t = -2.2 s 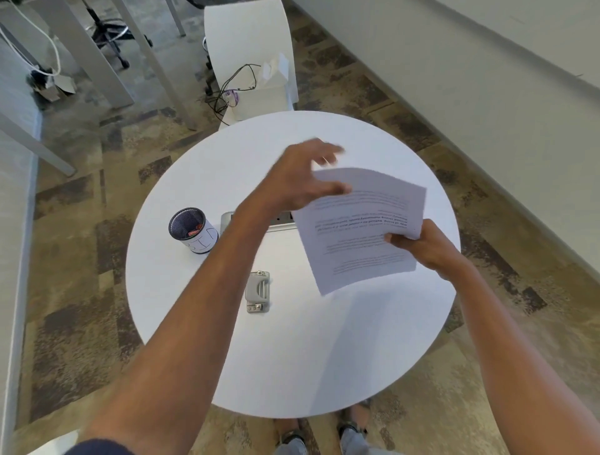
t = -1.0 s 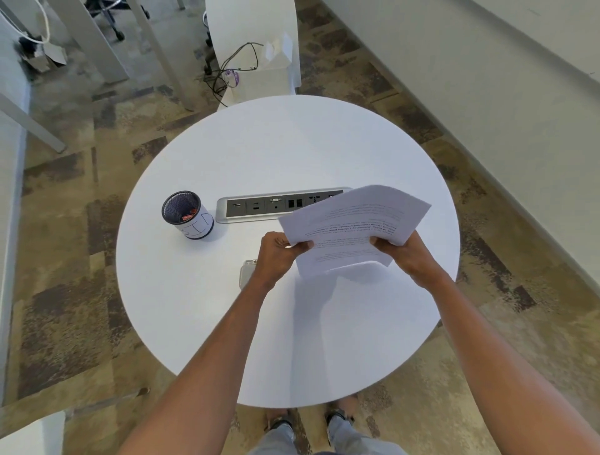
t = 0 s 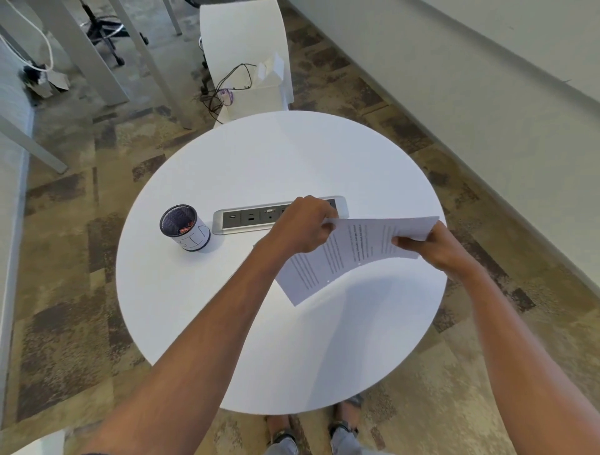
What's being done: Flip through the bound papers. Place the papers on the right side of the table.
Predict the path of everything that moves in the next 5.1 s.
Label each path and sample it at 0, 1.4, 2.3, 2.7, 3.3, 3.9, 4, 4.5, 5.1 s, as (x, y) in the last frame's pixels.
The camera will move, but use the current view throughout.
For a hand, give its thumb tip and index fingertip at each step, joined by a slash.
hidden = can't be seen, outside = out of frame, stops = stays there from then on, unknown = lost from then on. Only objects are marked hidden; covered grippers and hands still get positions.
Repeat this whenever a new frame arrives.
stack of printed white papers: (349, 246) (349, 253) (372, 265) (385, 271) (385, 274) (389, 274) (389, 274) (387, 269) (386, 266)
gray metal hole punch: (238, 281) (238, 281) (238, 281) (238, 281) (238, 281) (238, 281) (238, 281) (238, 281) (218, 282)
left hand: (330, 224)/(332, 227) (281, 262)/(283, 258) (341, 217)/(340, 208) (363, 218)/(365, 210) (361, 216)/(363, 210) (361, 214)/(369, 209) (362, 215)/(368, 208) (298, 238)/(303, 230) (237, 273)/(232, 288)
right hand: (394, 241)/(391, 226) (387, 251)/(386, 238) (410, 293)/(413, 286) (416, 307)/(415, 304) (412, 310)/(410, 318) (407, 314)/(402, 337) (406, 312)/(401, 339) (377, 319)/(380, 338) (305, 307)/(304, 314)

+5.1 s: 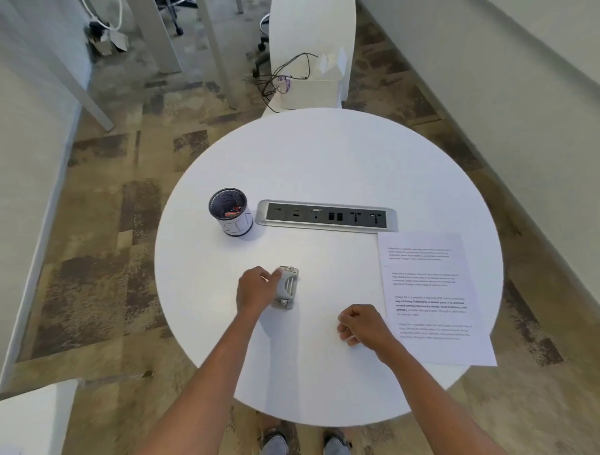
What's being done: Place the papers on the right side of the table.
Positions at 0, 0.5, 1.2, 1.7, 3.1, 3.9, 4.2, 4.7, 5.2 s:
gray metal hole punch: (286, 286) (281, 287) (244, 285) (216, 276) stops
tiny metal staple: hidden hidden (289, 271) (289, 271) hidden hidden hidden (281, 252) (227, 200)
left hand: (278, 269)/(270, 283) (275, 278)/(273, 289) (235, 276)/(235, 288) (209, 267)/(209, 276) (246, 300)/(252, 287) (246, 310)/(250, 291) stops
right hand: (342, 319)/(340, 325) (311, 308)/(308, 310) (312, 306)/(309, 309) (314, 308)/(308, 309) (300, 290)/(294, 284) (288, 316)/(277, 314) (298, 335)/(280, 327) (289, 255)/(280, 251) (235, 200)/(226, 199)

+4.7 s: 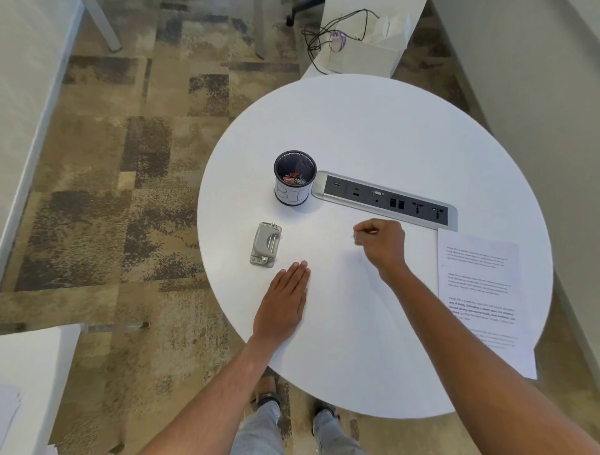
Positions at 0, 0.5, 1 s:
tiny metal staple: (354, 235) (307, 165) hidden
right hand: (359, 238)/(353, 233) (316, 167)/(306, 164) (309, 167)/(296, 164)

